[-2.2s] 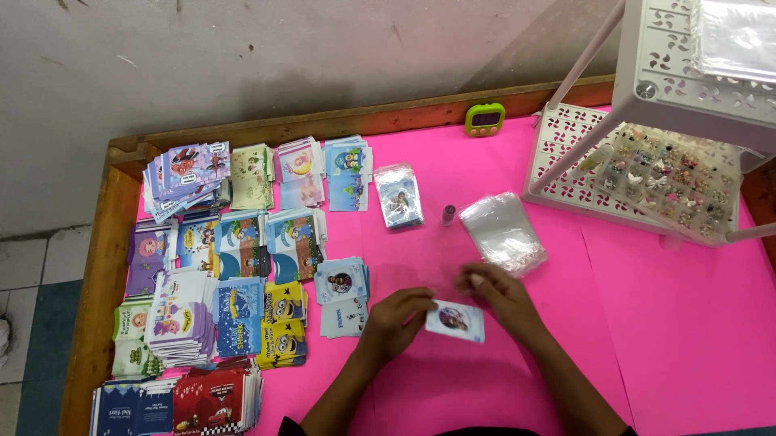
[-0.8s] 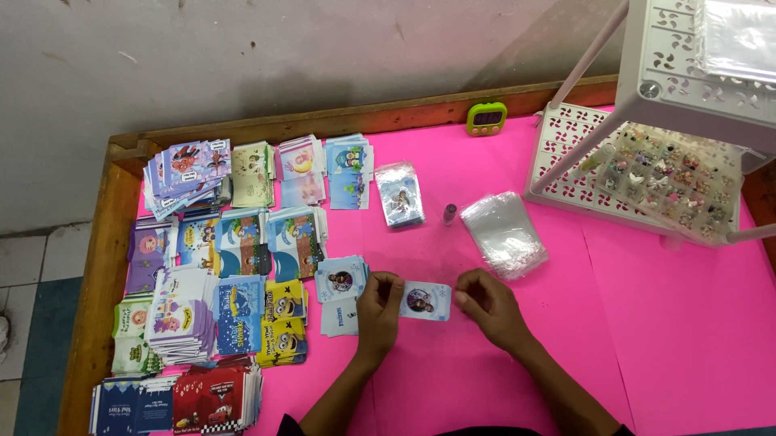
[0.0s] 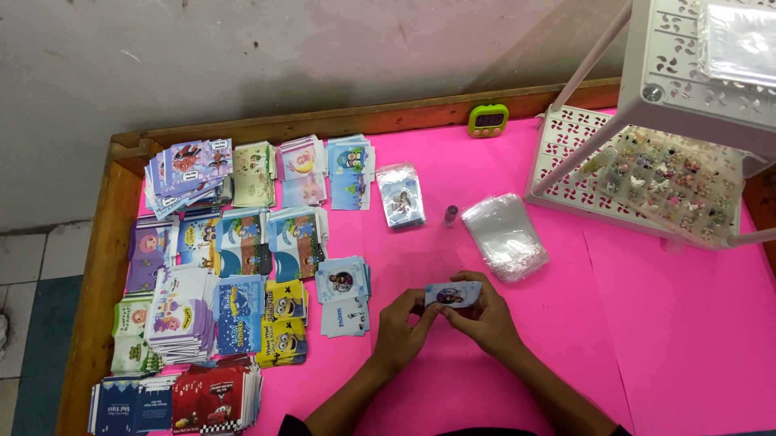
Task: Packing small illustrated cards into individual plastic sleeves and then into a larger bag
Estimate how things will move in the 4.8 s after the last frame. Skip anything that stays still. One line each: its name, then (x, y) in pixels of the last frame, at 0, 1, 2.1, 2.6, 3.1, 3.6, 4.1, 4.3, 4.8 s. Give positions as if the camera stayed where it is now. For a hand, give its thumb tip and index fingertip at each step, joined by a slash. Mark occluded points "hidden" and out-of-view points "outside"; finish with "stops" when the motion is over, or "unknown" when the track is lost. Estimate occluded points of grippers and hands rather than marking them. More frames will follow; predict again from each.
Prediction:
light blue folded illustrated card: (451, 296) (448, 313) (445, 342) (443, 309) (442, 333) (432, 311) (446, 302) (452, 307) (451, 294)
clear plastic sleeve: (504, 236) (504, 236) (504, 236) (504, 236) (504, 236) (504, 236) (504, 236) (506, 236) (469, 270)
left hand: (438, 309)/(436, 299) (436, 305)/(433, 307) (440, 317)/(436, 316) (426, 302)/(421, 291) (439, 313)/(433, 311) (418, 292)/(416, 292) (430, 302)/(432, 295) (442, 317)/(441, 298) (450, 320)/(443, 283)
right hand: (446, 315)/(452, 279) (455, 307)/(451, 297) (455, 322)/(454, 329) (453, 301)/(443, 294) (443, 321)/(437, 322) (462, 311)/(456, 311) (513, 263)/(511, 245) (512, 262)/(513, 250) (478, 281)/(478, 274)

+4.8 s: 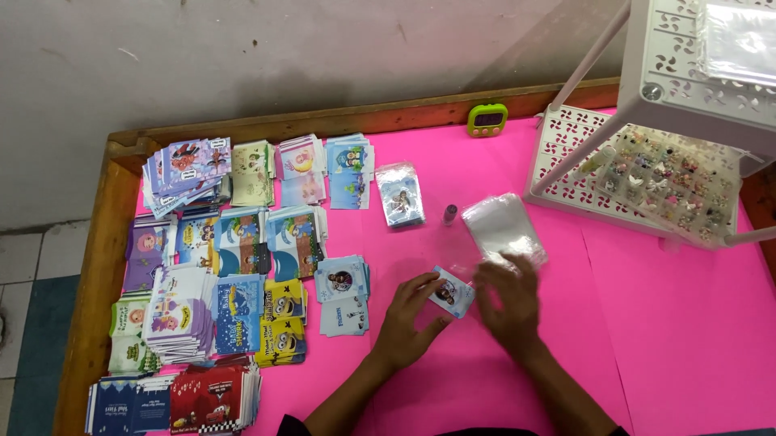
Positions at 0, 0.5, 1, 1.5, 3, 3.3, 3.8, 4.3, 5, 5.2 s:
light blue folded illustrated card: (450, 293) (441, 294) (456, 284) (438, 304) (434, 283) (434, 286) (435, 286) (428, 291) (437, 276) (436, 276)
clear plastic sleeve: (468, 269) (405, 279) (408, 282) (422, 278) (438, 284) (441, 287) (444, 289) (434, 291) (436, 266) (435, 266)
left hand: (449, 319)/(443, 282) (400, 285)/(401, 264) (394, 283)/(395, 264) (414, 294)/(411, 268) (413, 290)/(412, 281) (419, 293)/(416, 286) (423, 296)/(422, 290) (410, 289)/(410, 284) (419, 295)/(420, 287) (421, 296)/(420, 290)
right hand: (478, 280)/(477, 273) (442, 305)/(450, 275) (457, 295)/(470, 271) (443, 313)/(450, 281) (453, 300)/(465, 271) (454, 303)/(458, 286) (453, 302)/(458, 293) (465, 292)/(458, 284) (457, 296)/(453, 290) (455, 298)/(453, 292)

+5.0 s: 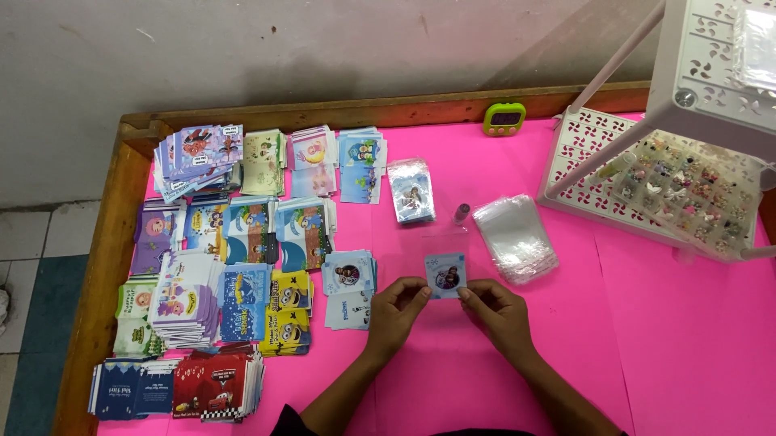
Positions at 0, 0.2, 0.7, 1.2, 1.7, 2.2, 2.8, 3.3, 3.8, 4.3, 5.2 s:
light blue folded illustrated card: (446, 276) (446, 276) (444, 280) (442, 281) (454, 284) (451, 290) (450, 305) (449, 303) (451, 300) (447, 279) (414, 197)
clear plastic sleeve: (446, 266) (446, 266) (444, 270) (441, 271) (455, 275) (453, 282) (458, 300) (458, 299) (460, 295) (447, 270) (413, 189)
left hand: (428, 295)/(429, 286) (430, 295)/(429, 289) (428, 297)/(427, 290) (423, 294)/(425, 283) (437, 304)/(437, 290) (435, 300)/(433, 293) (425, 296)/(431, 293) (426, 292)/(433, 287) (432, 294)/(435, 287) (432, 294)/(432, 288) (401, 213)/(393, 204)
right hand: (466, 297)/(462, 291) (464, 299)/(461, 293) (462, 303)/(459, 295) (461, 303)/(458, 296) (451, 312)/(454, 289) (475, 289)/(478, 271) (472, 294)/(475, 277) (463, 294)/(467, 287) (467, 291)/(470, 281) (452, 307)/(459, 282) (460, 298)/(462, 282)

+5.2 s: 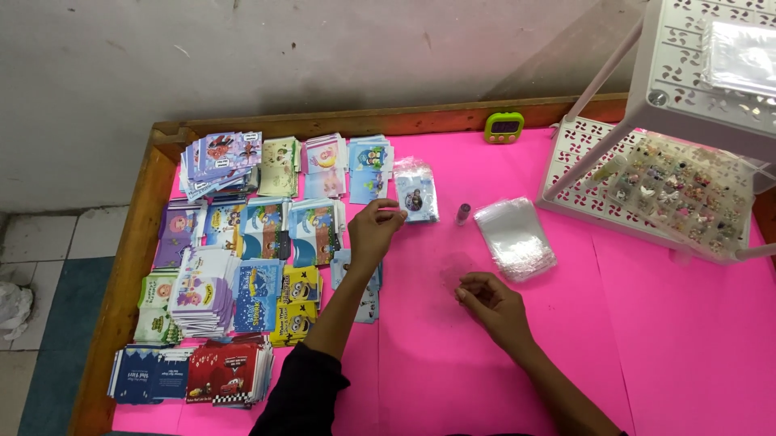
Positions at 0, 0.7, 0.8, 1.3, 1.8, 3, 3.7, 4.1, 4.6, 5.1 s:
unfolded blue card with white back: (363, 294) (363, 294) (363, 294) (355, 283) (410, 251) (433, 270) stops
small glue stick: (463, 213) (463, 213) (463, 213) (463, 213) (463, 213) (471, 277) (471, 284) (461, 273) (475, 287) (480, 294)
left hand: (403, 213)/(397, 205) (396, 210)/(389, 201) (383, 220)/(380, 211) (355, 258)/(356, 249) (397, 253)/(398, 253) (437, 294)/(444, 280) stops
right hand: (459, 294)/(461, 279) (461, 294)/(460, 281) (459, 295)/(460, 281) (456, 296)/(456, 284) (468, 289)/(466, 278) (468, 287)/(469, 271) (459, 281)/(468, 275) (449, 271)/(457, 264) (462, 287)/(471, 277) (467, 291)/(475, 285)

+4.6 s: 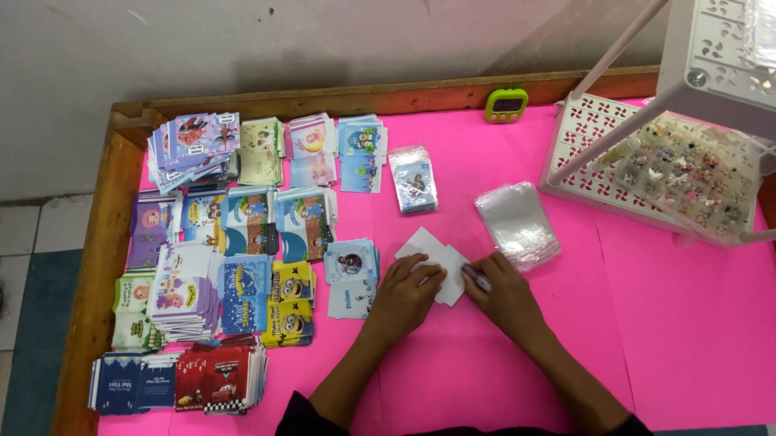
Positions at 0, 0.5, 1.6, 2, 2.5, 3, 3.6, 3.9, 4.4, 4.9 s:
small glue stick: (477, 277) (482, 284) (465, 258) (479, 276) (484, 284) (469, 263) (460, 254) (473, 286) (467, 302) (462, 257)
left hand: (438, 284)/(445, 274) (438, 285)/(444, 276) (440, 281)/(446, 273) (440, 282)/(446, 273) (439, 281)/(445, 274) (440, 282)/(446, 275) (440, 283)/(443, 277) (437, 288)/(442, 277) (440, 287)/(430, 255) (442, 284)/(432, 263)
right hand: (463, 278)/(473, 268) (469, 283)/(477, 276) (452, 256)/(460, 250) (464, 278)/(476, 267) (469, 285)/(480, 277) (458, 265)/(466, 256) (447, 254)/(456, 247) (469, 288)/(474, 277) (457, 307)/(460, 291) (449, 256)/(458, 250)

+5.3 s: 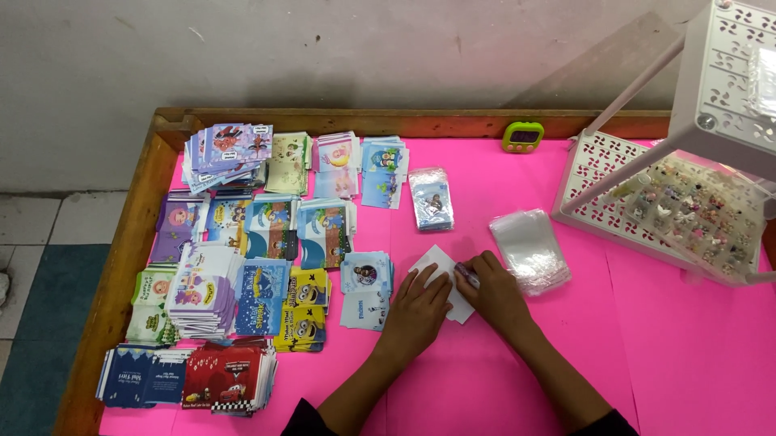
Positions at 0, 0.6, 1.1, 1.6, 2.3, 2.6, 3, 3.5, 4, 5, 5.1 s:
small glue stick: (468, 275) (466, 333) (471, 329) (477, 281) (477, 317) (485, 309) (483, 295) (473, 282) (483, 302) (470, 286) (475, 289)
right hand: (458, 276)/(467, 270) (458, 337)/(461, 323) (462, 335)/(467, 326) (469, 287)/(478, 278) (471, 318)/(475, 308) (468, 313)/(477, 304) (470, 299)/(479, 292) (462, 288)/(472, 280) (474, 306)/(484, 298) (460, 291)/(467, 282) (466, 297)/(474, 288)

